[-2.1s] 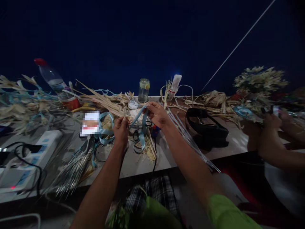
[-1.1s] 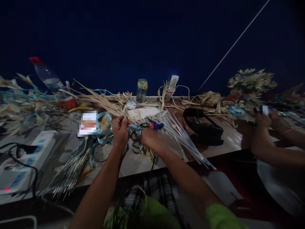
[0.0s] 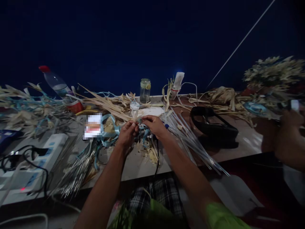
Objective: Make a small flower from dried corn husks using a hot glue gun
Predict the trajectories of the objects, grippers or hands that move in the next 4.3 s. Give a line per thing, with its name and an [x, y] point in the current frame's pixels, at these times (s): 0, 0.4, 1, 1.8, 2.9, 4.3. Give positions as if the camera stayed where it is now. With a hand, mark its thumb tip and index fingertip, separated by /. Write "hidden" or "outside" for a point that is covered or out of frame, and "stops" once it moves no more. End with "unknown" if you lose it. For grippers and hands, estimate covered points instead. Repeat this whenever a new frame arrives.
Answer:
blue hot glue gun: [162, 127] [162, 127] [162, 127] [162, 127] hidden [154, 125]
light blue ribbon strip: [141, 121] [143, 127] [142, 126] [141, 124] [141, 129] [141, 130]

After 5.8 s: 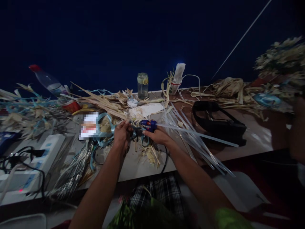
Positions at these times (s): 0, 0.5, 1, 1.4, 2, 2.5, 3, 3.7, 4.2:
small corn husk flower: [129, 118] [128, 118] [129, 118] [128, 116] [129, 118] [131, 119] [139, 116] [136, 118] [136, 117]
blue hot glue gun: [150, 125] [159, 119] [159, 121] [160, 125] [160, 131] stops
left hand: [130, 121]/[129, 123] [129, 121]/[128, 121] [129, 122]/[127, 122] [128, 121]/[128, 123] [132, 123]/[133, 124] [132, 123]/[133, 121] [139, 130]/[139, 120] [135, 124]/[137, 124] [137, 125]/[136, 124]
right hand: [144, 131]/[145, 125] [152, 122]/[152, 122] [157, 118]/[156, 123] [164, 119]/[157, 124] [149, 128]/[147, 126] [135, 124]/[135, 125] [141, 121]/[142, 124] [137, 125]/[138, 127] [139, 125]/[137, 125]

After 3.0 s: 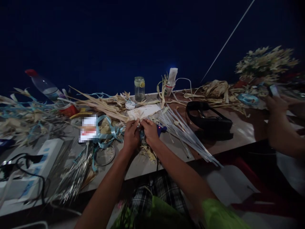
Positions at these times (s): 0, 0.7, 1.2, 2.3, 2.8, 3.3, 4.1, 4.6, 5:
left hand: [140, 129]/[139, 120] [136, 124]/[137, 124] [137, 124]/[136, 124] [138, 127]/[137, 123] [138, 127]/[138, 124] [138, 127]/[139, 125] [139, 127]/[137, 125] [137, 128]/[136, 123] [135, 126]/[133, 125]
right hand: [141, 121]/[141, 124] [138, 125]/[138, 127] [138, 125]/[137, 126] [139, 127]/[136, 126] [140, 127]/[137, 127] [140, 126]/[138, 127] [138, 128]/[136, 129] [139, 128]/[138, 129] [138, 125]/[139, 127]

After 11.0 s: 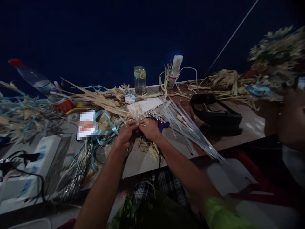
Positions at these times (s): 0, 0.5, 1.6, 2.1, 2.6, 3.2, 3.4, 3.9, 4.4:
blue hot glue gun: [163, 124] [163, 124] [160, 128] [160, 126] [169, 119] [163, 126] [165, 116] [152, 111] [155, 111]
left hand: [141, 125]/[137, 124] [137, 122]/[132, 122] [137, 123]/[130, 123] [137, 123]/[130, 123] [137, 124]/[130, 124] [139, 124]/[131, 124] [140, 125]/[133, 124] [143, 126]/[136, 125] [145, 129]/[142, 127]
right hand: [140, 125]/[139, 125] [138, 125]/[138, 124] [164, 129]/[166, 132] [159, 128]/[162, 132] [173, 119]/[164, 118] [154, 133]/[153, 130] [153, 119]/[153, 116] [141, 119]/[144, 117] [142, 119]/[144, 117]

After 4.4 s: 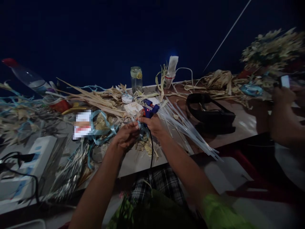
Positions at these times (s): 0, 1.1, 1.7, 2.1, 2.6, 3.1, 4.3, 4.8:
small corn husk flower: [135, 118] [125, 119] stops
blue hot glue gun: [150, 111] [149, 119] [147, 119] [147, 119] [148, 118] stops
light blue ribbon strip: [141, 126] [134, 126] stops
left hand: [140, 128]/[138, 126] [126, 121]/[124, 123] [126, 120]/[124, 122] [125, 120]/[123, 122] [127, 121]/[123, 123] [126, 122]/[123, 122] [126, 122]/[121, 124] [125, 123]/[120, 126]
right hand: [138, 118]/[140, 117] [142, 126]/[142, 125] [140, 127]/[142, 127] [141, 127]/[140, 125] [142, 126]/[143, 125] [142, 125]/[144, 124] [145, 127]/[145, 126] [145, 126]/[145, 126]

